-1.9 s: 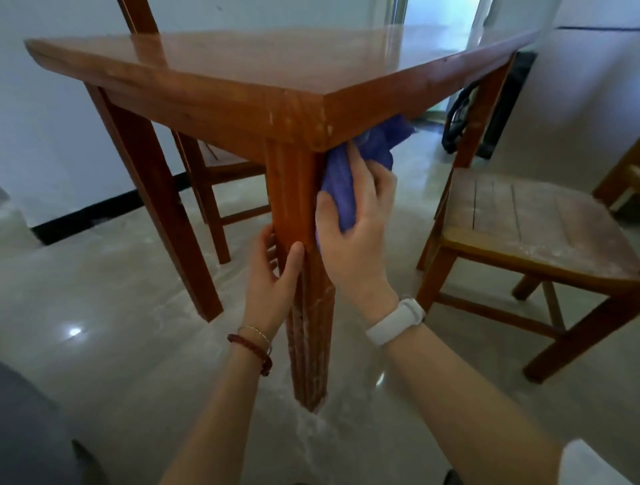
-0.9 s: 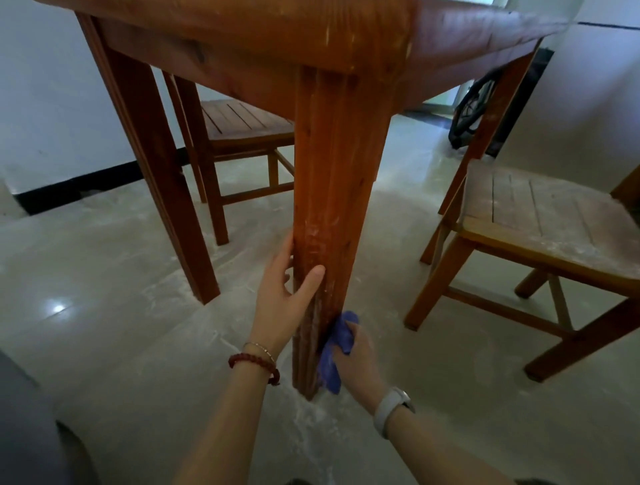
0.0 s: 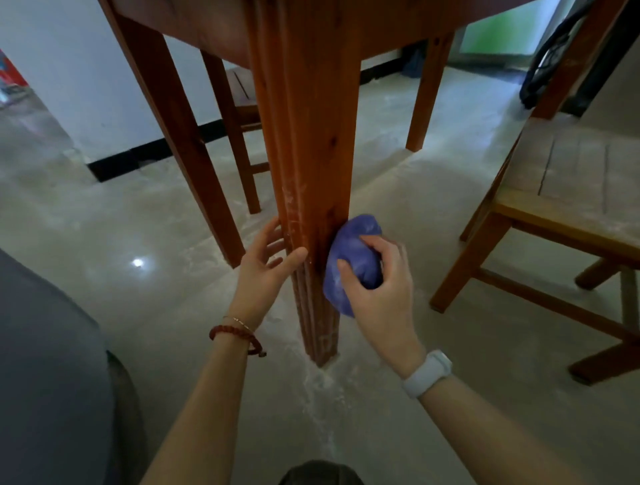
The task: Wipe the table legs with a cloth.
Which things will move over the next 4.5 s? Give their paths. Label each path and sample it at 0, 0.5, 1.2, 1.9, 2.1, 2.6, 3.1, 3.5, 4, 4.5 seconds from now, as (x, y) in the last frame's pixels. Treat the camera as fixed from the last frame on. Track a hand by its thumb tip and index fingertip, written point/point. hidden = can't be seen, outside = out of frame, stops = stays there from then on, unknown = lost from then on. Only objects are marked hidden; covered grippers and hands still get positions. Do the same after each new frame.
purple cloth: (352, 262) (320, 372) (336, 344) (338, 329) (326, 361) (321, 377) (310, 371) (297, 409) (300, 392) (272, 356)
left hand: (310, 245)/(287, 213) (305, 291)/(303, 275) (306, 306)/(298, 288) (307, 309)/(299, 288) (307, 309)/(300, 287) (295, 350)/(294, 332) (301, 332)/(296, 304) (295, 340)/(296, 318) (304, 379)/(299, 375) (261, 337)/(269, 336)
right hand: (337, 258)/(358, 237) (322, 358)/(327, 347) (337, 330)/(342, 327) (339, 321)/(343, 320) (327, 349)/(329, 352) (329, 363)/(329, 361) (325, 346)/(322, 349) (296, 377)/(306, 376) (310, 360)/(311, 353) (287, 367)/(281, 353)

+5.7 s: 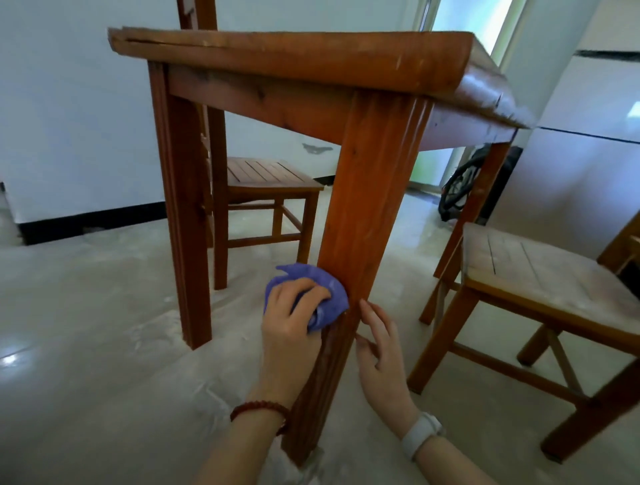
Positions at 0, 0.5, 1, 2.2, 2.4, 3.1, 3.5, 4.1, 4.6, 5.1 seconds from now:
purple cloth: (308, 295) (321, 307) (334, 307) (296, 376) (291, 430) (305, 464) (288, 444) (303, 258) (277, 374) (265, 451)
left hand: (328, 305)/(325, 281) (340, 332)/(347, 303) (358, 331)/(371, 308) (310, 381)/(309, 367) (292, 435)/(300, 418) (291, 470)/(296, 457) (278, 428)/(275, 425) (301, 253)/(305, 233) (269, 361)/(280, 354) (262, 425)/(274, 427)
right hand: (358, 333)/(359, 300) (379, 314)/(376, 291) (399, 315)/(396, 291) (342, 385)/(344, 355) (340, 395)/(344, 365) (343, 410)/(343, 387) (335, 413)/(336, 389) (341, 350)/(351, 324) (346, 364)/(352, 337) (342, 402)/(346, 378)

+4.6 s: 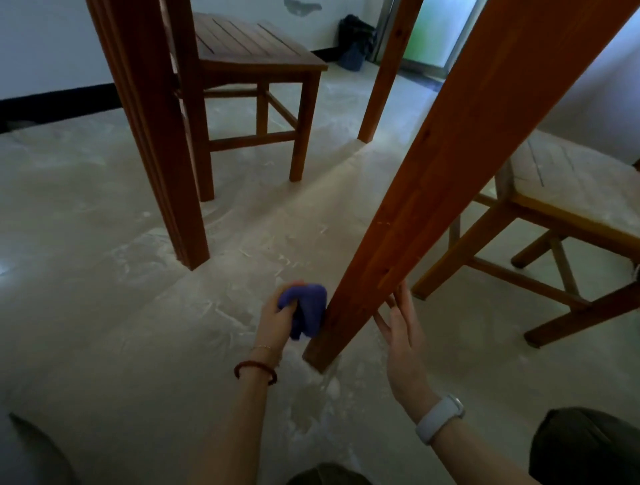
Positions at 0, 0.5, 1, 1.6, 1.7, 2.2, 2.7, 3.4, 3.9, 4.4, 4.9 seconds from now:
purple cloth: (304, 309) (296, 377) (375, 385) outside outside outside outside (472, 164) (475, 321) outside hidden
left hand: (293, 295)/(305, 288) (288, 353)/(302, 356) (360, 357)/(354, 351) outside outside outside outside/(629, 268) (529, 257)/(474, 217) (504, 294)/(477, 208) outside outside
right hand: (393, 305)/(399, 275) (379, 335)/(379, 309) (394, 371)/(391, 358) outside outside outside outside (473, 152)/(450, 140) (458, 295)/(446, 306) outside unknown

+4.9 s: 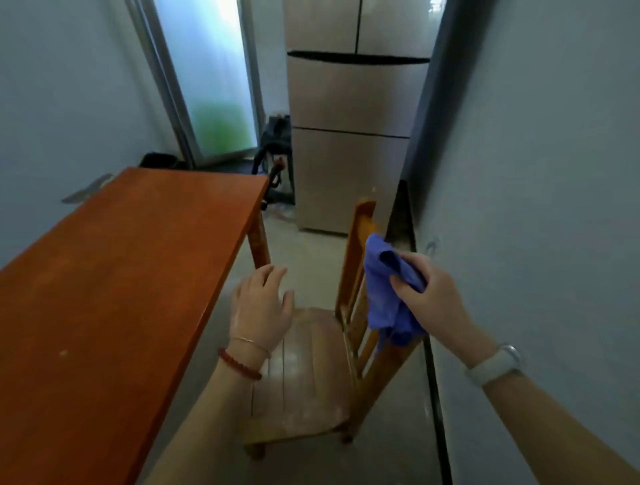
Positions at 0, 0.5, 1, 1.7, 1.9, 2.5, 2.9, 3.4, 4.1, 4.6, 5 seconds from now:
purple cloth: (390, 290) (434, 196) (375, 189) (325, 171) (304, 190) (264, 204) (279, 247) (274, 263) (271, 262) (274, 267) (285, 280)
left hand: (289, 291)/(282, 270) (364, 189)/(353, 180) (322, 181)/(311, 176) (310, 181)/(301, 183) (291, 200)/(282, 201) (261, 221)/(259, 217) (259, 235)/(256, 229) (261, 251)/(259, 246) (259, 254)/(258, 249) (264, 267)/(260, 263) (274, 283)/(270, 283)
right hand: (388, 276)/(387, 255) (432, 186)/(427, 177) (370, 179)/(364, 176) (324, 168)/(317, 166) (304, 187)/(299, 186) (266, 206)/(263, 200) (278, 244)/(273, 243) (278, 264)/(271, 264) (274, 265)/(269, 263) (276, 267)/(271, 265) (282, 277)/(276, 276)

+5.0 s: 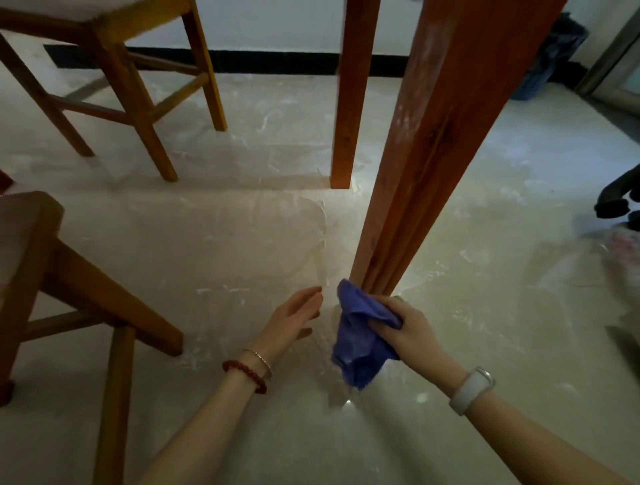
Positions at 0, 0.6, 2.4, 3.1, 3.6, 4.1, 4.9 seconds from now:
purple cloth: (361, 333) (327, 315) hidden (320, 283) (345, 349) (437, 340) (461, 194)
left hand: (323, 296)/(327, 286) (322, 274)/(337, 287) unknown
right hand: (369, 317)/(361, 297) (347, 290)/(342, 270) unknown

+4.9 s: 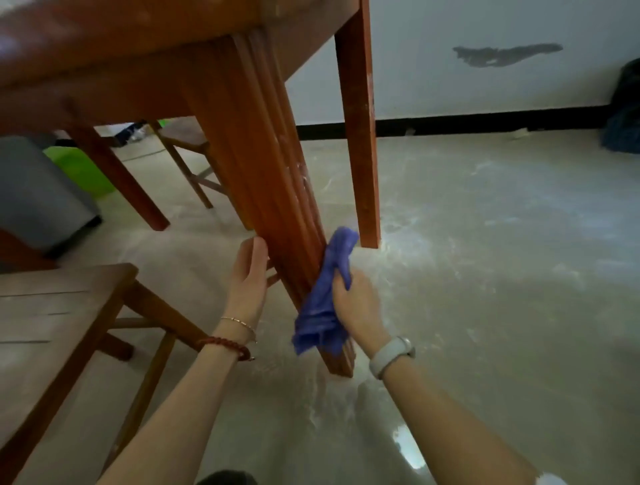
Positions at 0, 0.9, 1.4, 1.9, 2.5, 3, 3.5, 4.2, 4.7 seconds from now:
purple cloth: (325, 296) (303, 173) (316, 215) (320, 217) (326, 287) (337, 280) (372, 349) (369, 418) outside
left hand: (258, 233)/(269, 229) (265, 210)/(263, 215) (269, 214)/(264, 215) (275, 222)/(262, 214) (297, 279)/(288, 264) (305, 296)/(298, 281) (307, 294)/(293, 278) (324, 358)/(308, 340) (390, 324)/(376, 272)
right hand: (332, 267)/(331, 277) (301, 193)/(301, 156) (318, 217)/(309, 191) (324, 186)/(311, 166) (333, 282)/(328, 261) (345, 281)/(337, 256) (373, 326)/(367, 317) (382, 393)/(376, 396) outside

